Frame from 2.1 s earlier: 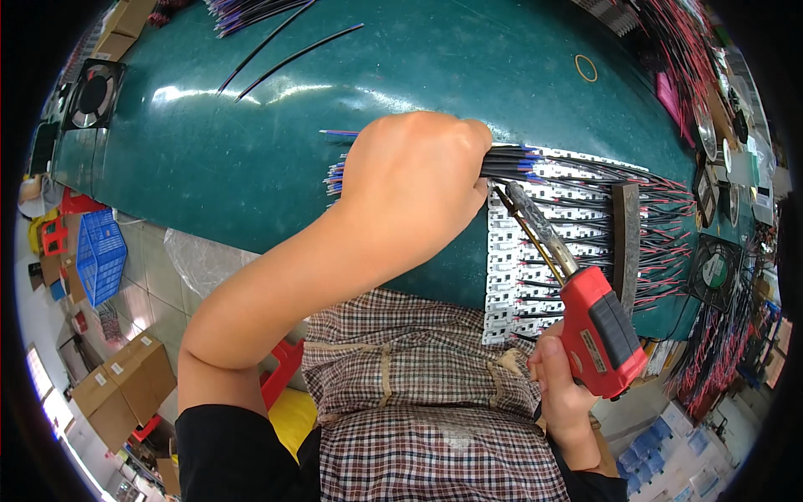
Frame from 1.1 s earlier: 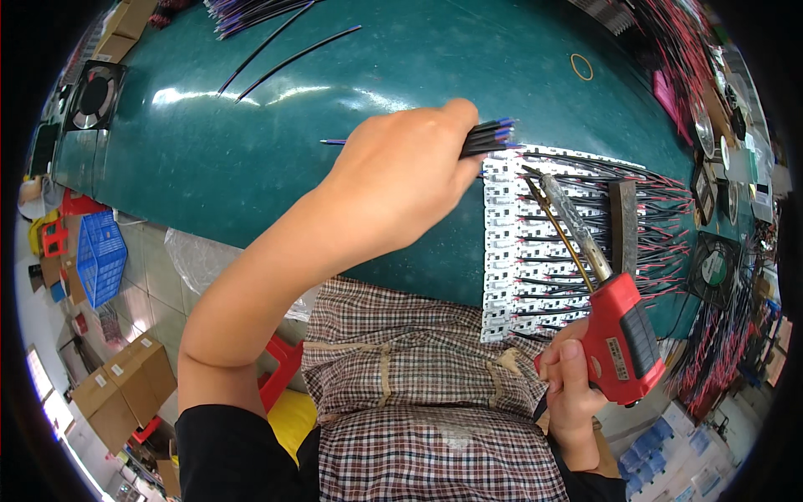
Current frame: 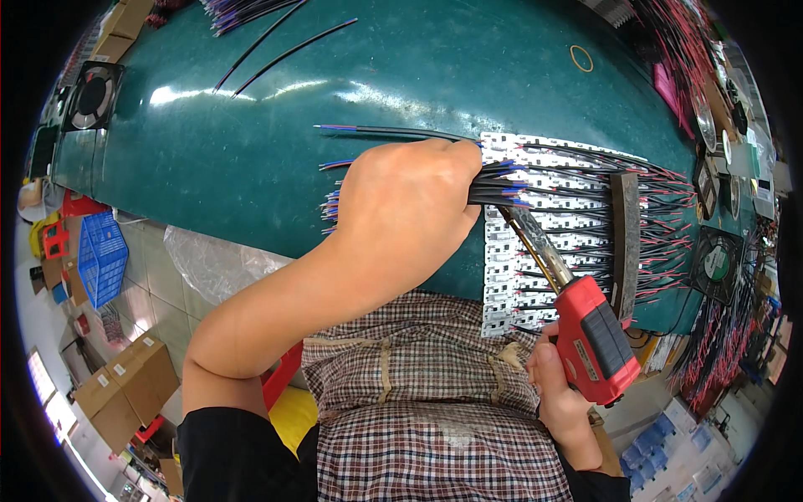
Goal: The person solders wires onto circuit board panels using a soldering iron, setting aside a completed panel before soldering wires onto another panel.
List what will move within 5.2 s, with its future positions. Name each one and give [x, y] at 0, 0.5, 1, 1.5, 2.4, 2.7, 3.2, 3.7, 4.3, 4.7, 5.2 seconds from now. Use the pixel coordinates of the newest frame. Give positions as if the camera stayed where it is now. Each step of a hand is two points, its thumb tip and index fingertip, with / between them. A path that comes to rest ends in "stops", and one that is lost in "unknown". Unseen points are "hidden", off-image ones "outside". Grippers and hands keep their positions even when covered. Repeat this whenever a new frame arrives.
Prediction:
red soldering gun: [585, 319] [588, 322] [584, 321] [593, 329] [597, 344] [579, 340] [571, 336] [575, 337] [582, 345] [595, 345] [587, 360]
bundle of black wires with blue tips: [424, 196] [428, 196] [425, 180] [428, 190] [417, 213] [422, 218] [429, 217] [431, 212] [432, 210] [425, 202] [418, 232]
left hand: [464, 201]/[454, 182] [467, 198]/[457, 182] [464, 187]/[452, 173] [464, 187]/[454, 182] [462, 209]/[459, 190] [462, 220]/[455, 200] [465, 222]/[459, 203] [464, 219]/[459, 201] [462, 215]/[461, 198] [464, 210]/[466, 175] [464, 231]/[460, 211]
right hand: [535, 346]/[536, 346] [539, 347]/[540, 350] [536, 347]/[536, 352] [543, 352]/[540, 356] [545, 370]/[550, 363] [525, 373]/[529, 358] [520, 367]/[524, 357] [521, 371]/[526, 356] [524, 376]/[529, 362] [545, 369]/[549, 363] [533, 387]/[540, 370]

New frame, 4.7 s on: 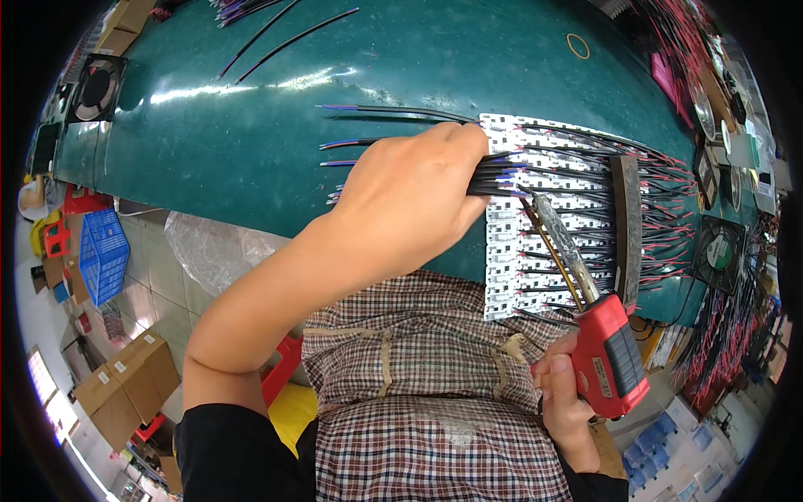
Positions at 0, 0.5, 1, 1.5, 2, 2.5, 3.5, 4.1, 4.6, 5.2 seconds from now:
red soldering gun: [601, 333] [592, 350] [579, 340] [577, 337] [579, 338] [579, 342] [595, 360] [576, 348] stops
bundle of black wires with blue tips: [427, 184] [420, 213] [423, 213] [426, 213] [427, 197] [428, 194] [421, 223] [427, 233] stops
left hand: [467, 192]/[468, 157] [466, 212]/[462, 192] [467, 220]/[455, 204] [468, 223]/[460, 205] [464, 211]/[458, 198] [468, 211]/[455, 200] [472, 221]/[461, 202] [464, 236]/[454, 223] [464, 240]/[459, 223] [469, 242]/[463, 227]
right hand: [551, 357]/[554, 352] [538, 378]/[544, 360] [523, 374]/[531, 358] [522, 370]/[528, 349] [525, 370]/[532, 349] [524, 376]/[530, 361] [546, 382]/[549, 371] [532, 375]/[532, 372] [524, 384]/[532, 367] [523, 383]/[529, 372]

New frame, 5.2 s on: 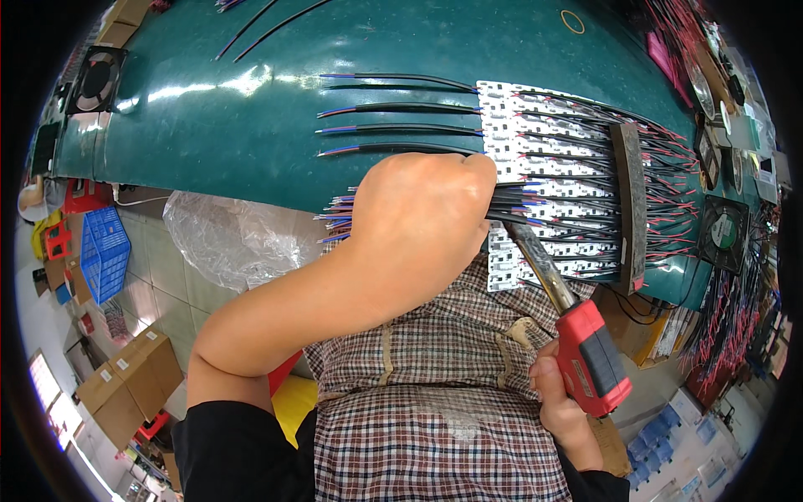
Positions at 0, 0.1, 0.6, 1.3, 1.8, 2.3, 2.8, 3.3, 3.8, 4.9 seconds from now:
red soldering gun: [582, 335] [592, 341] [600, 346] [582, 343] [582, 344] [575, 341] [588, 346] [598, 350] [581, 353] [577, 351]
bundle of black wires with blue tips: [430, 207] [433, 206] [424, 191] [429, 223] [430, 225] [429, 220] [431, 221] [425, 192] [430, 238] [433, 233]
left hand: [470, 215]/[463, 198] [472, 212]/[463, 199] [460, 195]/[456, 170] [471, 227]/[464, 204] [472, 229]/[465, 204] [471, 224]/[466, 197] [472, 227]/[467, 202] [454, 198]/[457, 177] [470, 240]/[463, 224] [473, 243]/[467, 215]
right hand: [529, 368]/[536, 356] [532, 370]/[538, 357] [552, 368]/[555, 364] [529, 375]/[534, 362] [528, 373]/[535, 358] [526, 373]/[533, 360] [534, 376]/[539, 365] [545, 375]/[548, 370] [531, 384]/[538, 368] [529, 379]/[537, 367]

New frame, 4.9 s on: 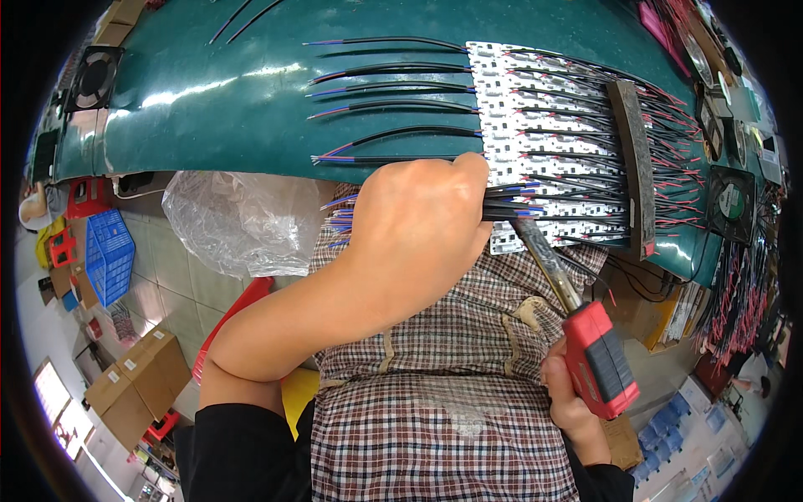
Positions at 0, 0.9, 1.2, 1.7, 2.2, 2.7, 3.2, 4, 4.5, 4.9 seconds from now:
red soldering gun: [588, 335] [581, 336] [598, 340] [610, 342] [595, 351] [599, 350] [585, 344] [585, 345] [581, 342] [586, 348]
bundle of black wires with blue tips: [432, 208] [433, 202] [432, 201] [417, 155] [427, 220] [425, 217] [432, 223] stops
left hand: [474, 219]/[467, 188] [473, 205]/[464, 193] [473, 203]/[462, 190] [463, 151]/[460, 131] [483, 219]/[462, 207] [475, 214]/[459, 207] [475, 224]/[461, 212] stops
right hand: [538, 366]/[546, 352] [536, 369]/[543, 353] [546, 368]/[550, 355] [555, 368]/[556, 358] [546, 382]/[550, 367] [547, 378]/[552, 363] [535, 376]/[543, 364] stops

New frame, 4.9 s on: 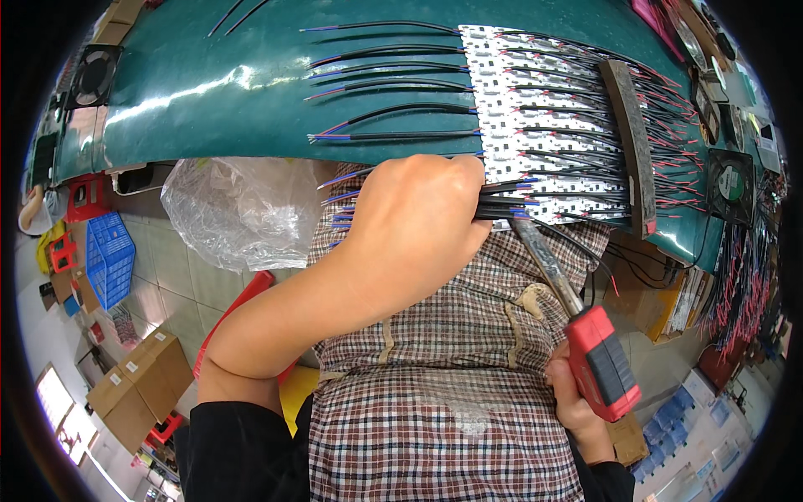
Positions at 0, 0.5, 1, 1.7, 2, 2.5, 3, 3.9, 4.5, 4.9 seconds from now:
red soldering gun: [591, 338] [593, 333] [583, 326] [609, 331] [612, 335] [617, 331] [616, 323] [581, 334] [580, 328] [588, 337]
bundle of black wires with blue tips: [433, 207] [431, 200] [436, 208] [429, 187] [402, 125] [209, 78] [298, 35] [432, 218] stops
left hand: [476, 216]/[462, 193] [473, 208]/[458, 190] [474, 211]/[459, 199] [477, 184]/[467, 168] [445, 121]/[425, 112] outside outside [465, 224]/[450, 212] [468, 218]/[454, 214] [469, 225]/[458, 209]
right hand: [543, 369]/[551, 354] [543, 367]/[551, 352] [537, 362]/[545, 348] [554, 359]/[554, 351] [559, 360]/[560, 353] [567, 353]/[572, 350] [572, 348]/[573, 347] [536, 369]/[545, 357] stops

